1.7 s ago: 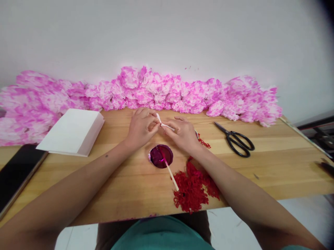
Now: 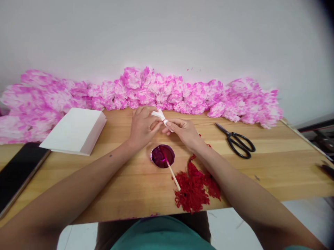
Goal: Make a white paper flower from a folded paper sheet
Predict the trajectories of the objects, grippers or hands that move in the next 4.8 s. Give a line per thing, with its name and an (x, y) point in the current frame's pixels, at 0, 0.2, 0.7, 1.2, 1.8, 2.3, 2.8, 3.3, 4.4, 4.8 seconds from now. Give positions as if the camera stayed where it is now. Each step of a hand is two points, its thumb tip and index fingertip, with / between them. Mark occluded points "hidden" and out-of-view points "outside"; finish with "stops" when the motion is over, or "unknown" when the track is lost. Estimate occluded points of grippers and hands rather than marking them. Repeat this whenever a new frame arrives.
left hand: (162, 121)/(161, 122) (161, 121)/(160, 123) (161, 121)/(161, 122) (161, 123)/(160, 125) (159, 118)/(160, 113) (162, 122)/(160, 125) (161, 124)/(165, 122) (164, 123)/(162, 124) (163, 123)/(162, 125) (163, 122)/(163, 122)
right hand: (165, 123)/(162, 125) (164, 124)/(160, 125) (165, 123)/(161, 125) (164, 125)/(160, 127) (170, 123)/(165, 120) (168, 124)/(163, 123) (166, 124)/(167, 128) stops

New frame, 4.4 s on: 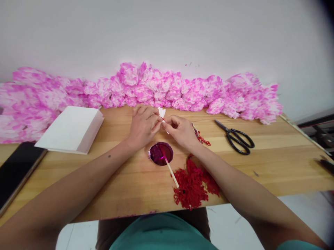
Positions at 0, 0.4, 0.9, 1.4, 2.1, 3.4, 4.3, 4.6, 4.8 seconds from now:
pleated white paper tied with red thread: (163, 119) (163, 119) (164, 122) (162, 128) stops
left hand: (161, 120)/(160, 122) (161, 119)/(161, 119) (160, 122)/(163, 121) (160, 124)/(159, 128) (163, 126)/(157, 133) (158, 126)/(158, 126) (159, 128)/(159, 127) (160, 122)/(160, 129) (159, 122)/(159, 131)

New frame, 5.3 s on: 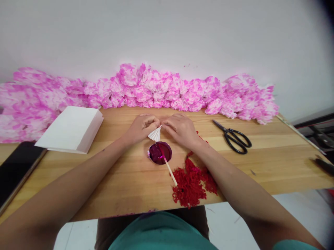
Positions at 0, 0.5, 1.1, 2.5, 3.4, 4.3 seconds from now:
pleated white paper tied with red thread: (160, 128) (160, 125) (160, 126) (160, 120) (158, 118) (162, 126)
left hand: (160, 123)/(157, 129) (159, 127)/(158, 126) (156, 128)/(158, 127) (156, 122)/(154, 127) (154, 119)/(151, 124) (161, 123)/(159, 128)
right hand: (162, 125)/(161, 127) (163, 126)/(163, 127) (163, 127)/(163, 128) (172, 117)/(166, 113) (176, 111)/(176, 115) (163, 126)/(164, 126)

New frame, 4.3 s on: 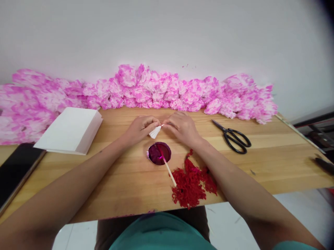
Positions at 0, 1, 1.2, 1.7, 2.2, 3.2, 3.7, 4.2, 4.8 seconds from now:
left hand: (160, 124)/(159, 129) (158, 127)/(157, 129) (158, 127)/(157, 130) (158, 126)/(160, 128) (158, 127)/(158, 129) (160, 125)/(161, 121) (158, 124)/(158, 126) (159, 126)/(159, 128) (157, 120)/(149, 127)
right hand: (162, 126)/(163, 126) (162, 128)/(162, 127) (162, 128)/(162, 127) (162, 126)/(163, 126) (161, 127)/(162, 128) (163, 125)/(164, 127) (167, 121)/(166, 123) (163, 125)/(161, 124) (166, 123)/(166, 124)

